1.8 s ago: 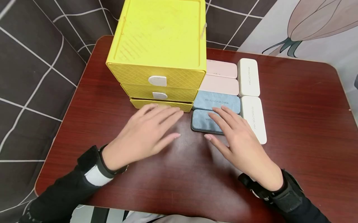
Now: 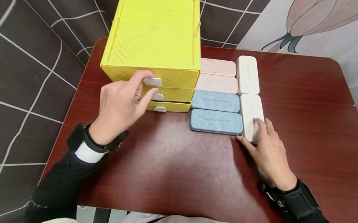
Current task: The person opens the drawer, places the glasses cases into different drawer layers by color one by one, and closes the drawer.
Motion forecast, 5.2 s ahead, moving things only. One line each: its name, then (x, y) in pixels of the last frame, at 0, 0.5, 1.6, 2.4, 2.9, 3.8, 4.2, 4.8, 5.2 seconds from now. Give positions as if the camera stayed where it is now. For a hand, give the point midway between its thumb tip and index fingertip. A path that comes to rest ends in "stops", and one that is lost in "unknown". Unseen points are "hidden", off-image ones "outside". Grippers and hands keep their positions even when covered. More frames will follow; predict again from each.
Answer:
yellow plastic drawer with white handle: (152, 77) (152, 77) (153, 78) (153, 80) (152, 81) (150, 84) (150, 84) (149, 86) (149, 88)
white glasses case: (252, 117) (252, 117) (254, 118) (257, 117) (258, 115) (252, 110) (252, 107) (249, 103) (245, 99)
left hand: (154, 82) (154, 80) (155, 83) (155, 85) (154, 88) (154, 94) (154, 97) (154, 100) (153, 104)
right hand: (251, 129) (253, 128) (262, 126) (266, 126) (268, 124) (263, 120) (264, 117) (260, 115) (256, 113)

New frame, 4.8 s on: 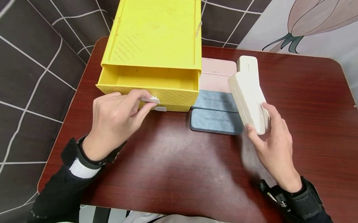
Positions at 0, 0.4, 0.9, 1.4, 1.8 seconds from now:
white glasses case: (249, 103) (245, 99) (242, 98) (245, 95) (247, 92)
left hand: (154, 100) (153, 104) (156, 107) (155, 110) (155, 113)
right hand: (260, 115) (257, 113) (254, 111) (256, 110) (258, 108)

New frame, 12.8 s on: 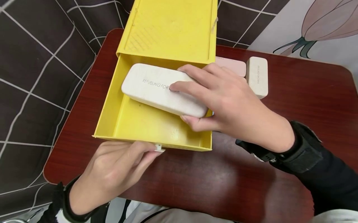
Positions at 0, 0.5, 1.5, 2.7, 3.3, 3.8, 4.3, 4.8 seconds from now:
white glasses case: (164, 90) (160, 86) (162, 78) (164, 75) stops
right hand: (180, 101) (176, 101) (177, 84) (185, 94) (220, 100) (249, 100) (264, 95) (273, 91)

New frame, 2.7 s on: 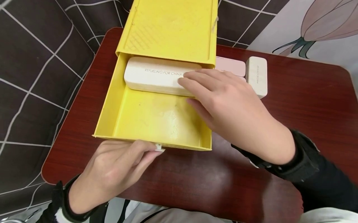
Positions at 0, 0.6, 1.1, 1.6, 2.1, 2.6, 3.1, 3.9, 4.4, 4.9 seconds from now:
right hand: (185, 94) (221, 99) (249, 100) (264, 95) (273, 91) (274, 85) (272, 85) (267, 85) (262, 82) (260, 82)

